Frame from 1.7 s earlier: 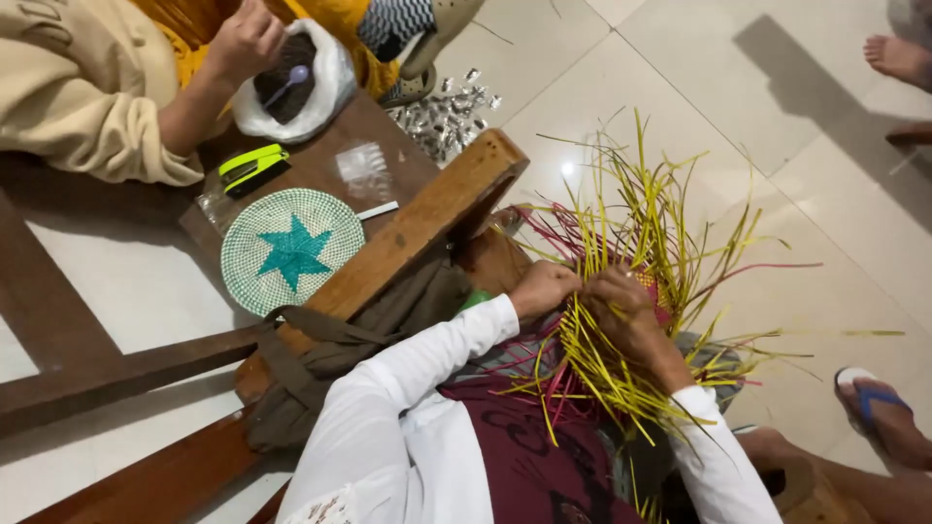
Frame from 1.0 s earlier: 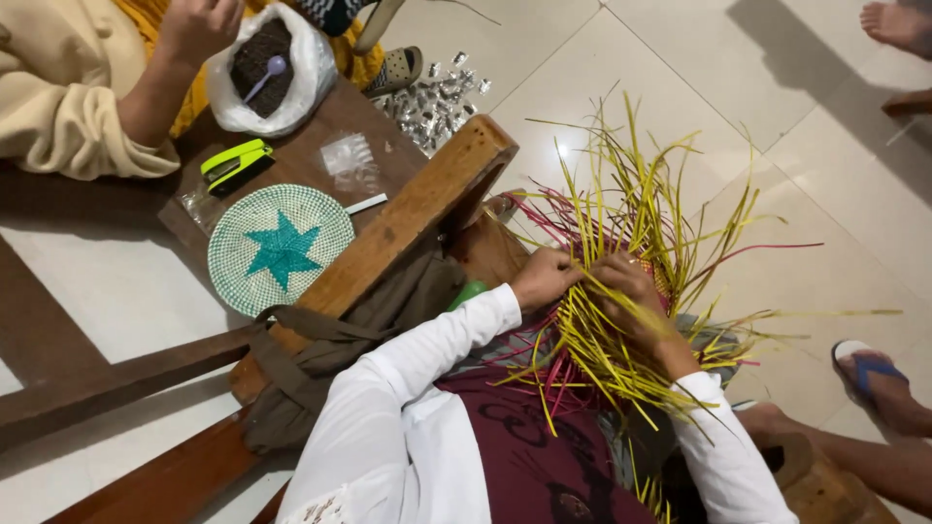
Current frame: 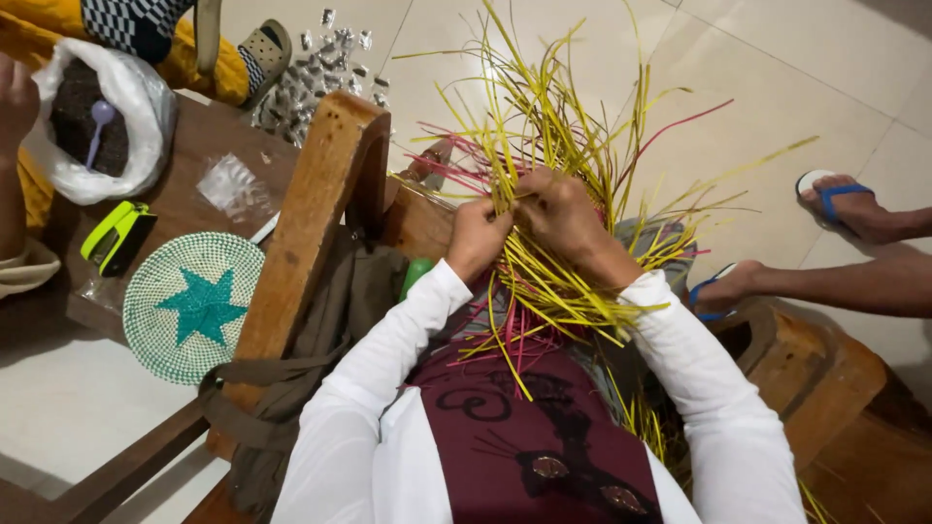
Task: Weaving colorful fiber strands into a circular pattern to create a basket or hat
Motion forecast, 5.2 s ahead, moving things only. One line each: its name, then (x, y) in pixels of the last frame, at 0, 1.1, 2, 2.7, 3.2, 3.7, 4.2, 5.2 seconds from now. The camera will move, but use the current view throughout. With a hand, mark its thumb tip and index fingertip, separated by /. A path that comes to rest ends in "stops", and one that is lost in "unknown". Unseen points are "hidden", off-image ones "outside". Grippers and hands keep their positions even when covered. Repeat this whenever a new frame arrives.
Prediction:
left hand: (510, 212)/(514, 213) (527, 208)/(524, 208) (531, 206)/(525, 208) (522, 202)/(524, 203) (530, 200)/(526, 205) (524, 210)/(524, 211) (532, 203)/(519, 210) (510, 224)/(507, 234)
right hand: (518, 200)/(510, 193) (517, 269)/(535, 249) (522, 265)/(533, 248) (520, 188)/(518, 180) (531, 195)/(530, 191) (524, 189)/(521, 187) (536, 246)/(532, 257) (521, 270)/(529, 266)

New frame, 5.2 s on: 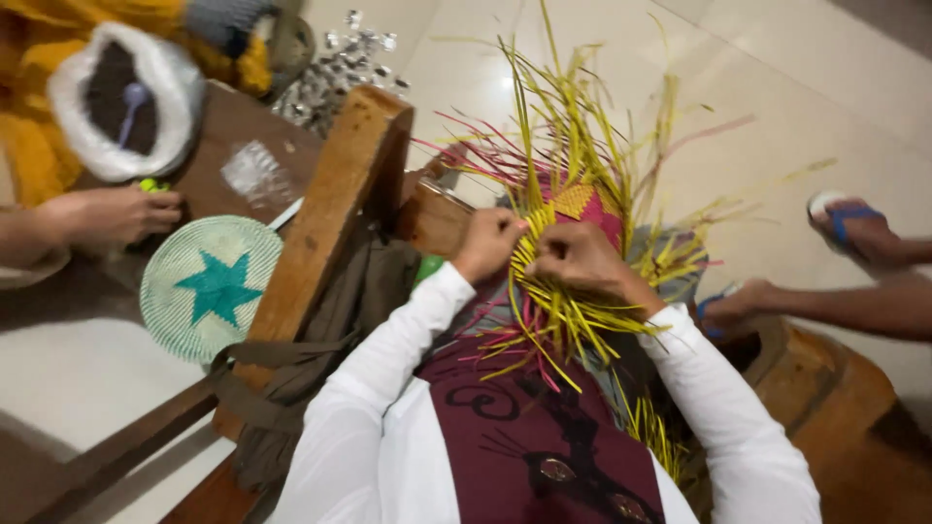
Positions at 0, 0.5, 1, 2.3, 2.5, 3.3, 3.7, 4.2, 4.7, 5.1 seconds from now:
left hand: (526, 222)/(522, 232) (527, 220)/(524, 224) (521, 206)/(519, 220) (508, 241)/(503, 245) (476, 261)/(473, 266) (504, 243)/(498, 251) (528, 209)/(522, 209) (533, 202)/(535, 209) (534, 201)/(529, 210) (542, 211)/(537, 215)
right hand: (536, 266)/(544, 261) (522, 264)/(531, 243) (523, 269)/(536, 249) (528, 266)/(535, 248) (526, 269)/(535, 250) (526, 272)/(533, 256) (579, 213)/(578, 197) (567, 217)/(565, 210) (569, 235)/(559, 245) (536, 297)/(565, 274)

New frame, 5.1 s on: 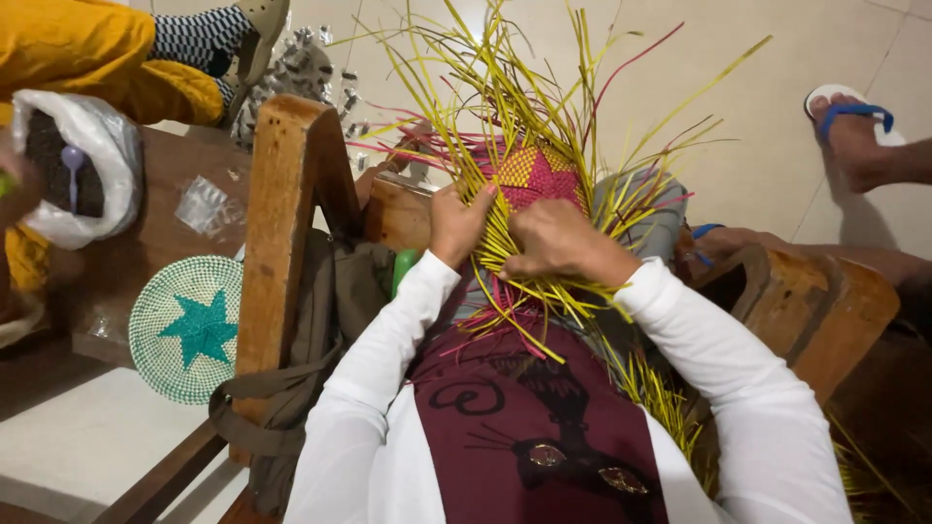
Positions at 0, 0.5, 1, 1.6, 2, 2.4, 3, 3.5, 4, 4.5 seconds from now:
yellow and pink half-woven basket: (527, 188) (504, 187) (501, 189) (519, 194) (526, 194) (523, 193) (523, 190) (513, 189) (513, 187) (518, 181)
left hand: (492, 185)/(489, 190) (459, 193)/(453, 195) (461, 192)/(459, 197) (484, 203)/(482, 204) (480, 185)/(485, 211) (462, 189)/(470, 215) (478, 191)/(478, 215) (459, 190)/(471, 208) (486, 233)/(468, 215) (483, 199)/(480, 201)
right hand: (499, 277)/(526, 246) (512, 261)/(521, 250) (529, 261)/(529, 259) (533, 275)/(529, 280) (537, 278)/(535, 283) (538, 280)/(540, 274) (499, 232)/(514, 225) stops

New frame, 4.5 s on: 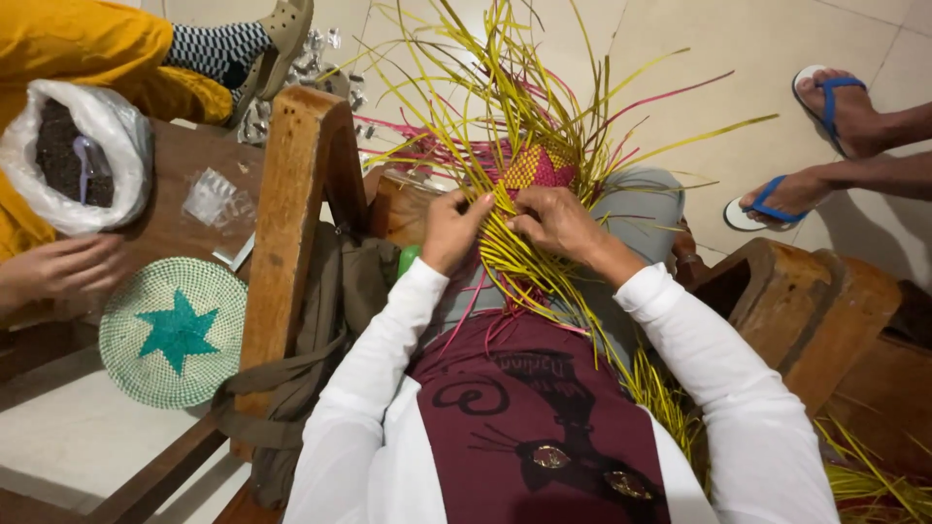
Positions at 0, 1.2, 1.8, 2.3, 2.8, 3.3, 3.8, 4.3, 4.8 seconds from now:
left hand: (491, 195)/(488, 197) (500, 187)/(497, 187) (495, 185)/(496, 183) (498, 180)/(496, 177) (500, 179)/(498, 179) (498, 189)/(495, 186) (505, 189)/(501, 188) (510, 186)/(507, 184) (513, 179)/(510, 178)
right hand: (508, 223)/(522, 218) (504, 194)/(503, 168) (516, 173)/(502, 165) (509, 175)/(501, 165) (510, 171)/(505, 162) (513, 172)/(498, 175) (510, 173)/(495, 177) (494, 187)/(494, 187) (511, 179)/(511, 179)

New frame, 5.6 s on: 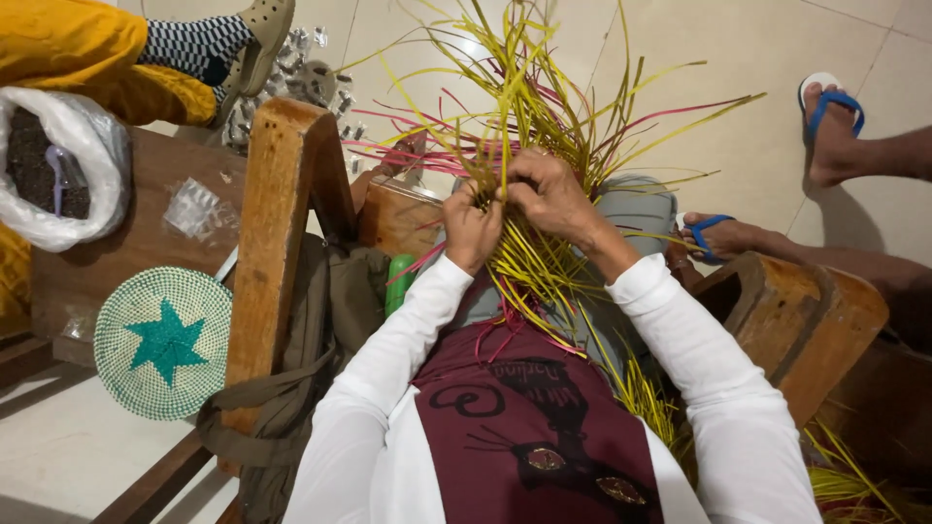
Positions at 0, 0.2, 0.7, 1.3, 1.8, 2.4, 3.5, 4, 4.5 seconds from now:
right hand: (501, 188)/(503, 190) (509, 176)/(509, 179) (503, 186)/(501, 180) (495, 193)/(500, 188) (464, 282)/(472, 281) (502, 198)/(482, 176) (490, 194)/(486, 187) (496, 202)/(489, 204) (483, 192)/(483, 192)

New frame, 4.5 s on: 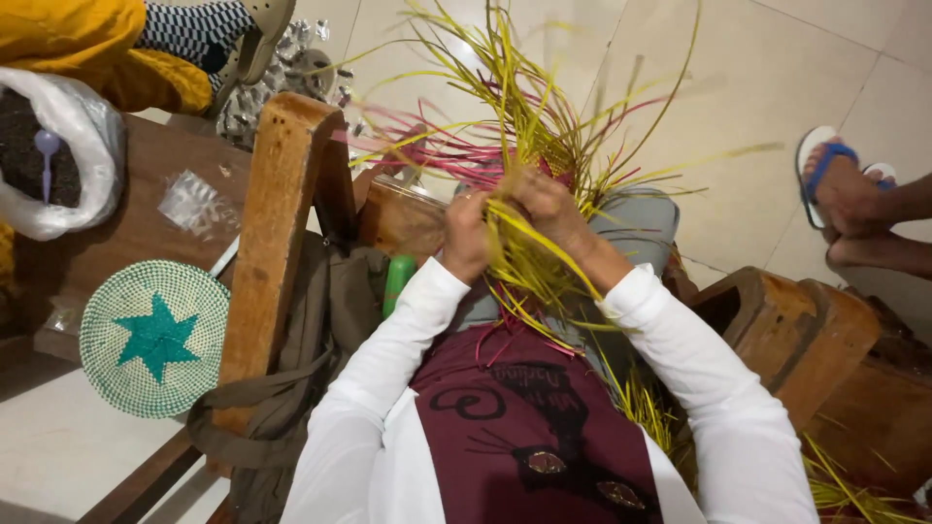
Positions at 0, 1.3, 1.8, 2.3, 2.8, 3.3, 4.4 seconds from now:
left hand: (503, 208)/(501, 203) (503, 210)/(495, 212) (499, 205)/(499, 200) (490, 195)/(494, 193) (502, 191)/(493, 203) (496, 203)/(491, 203) (466, 225)/(472, 232)
right hand: (492, 197)/(492, 197) (499, 218)/(492, 221) (506, 204)/(500, 199) (510, 232)/(497, 227) (516, 230)/(504, 241) (513, 228)/(504, 233) (476, 222)/(456, 211)

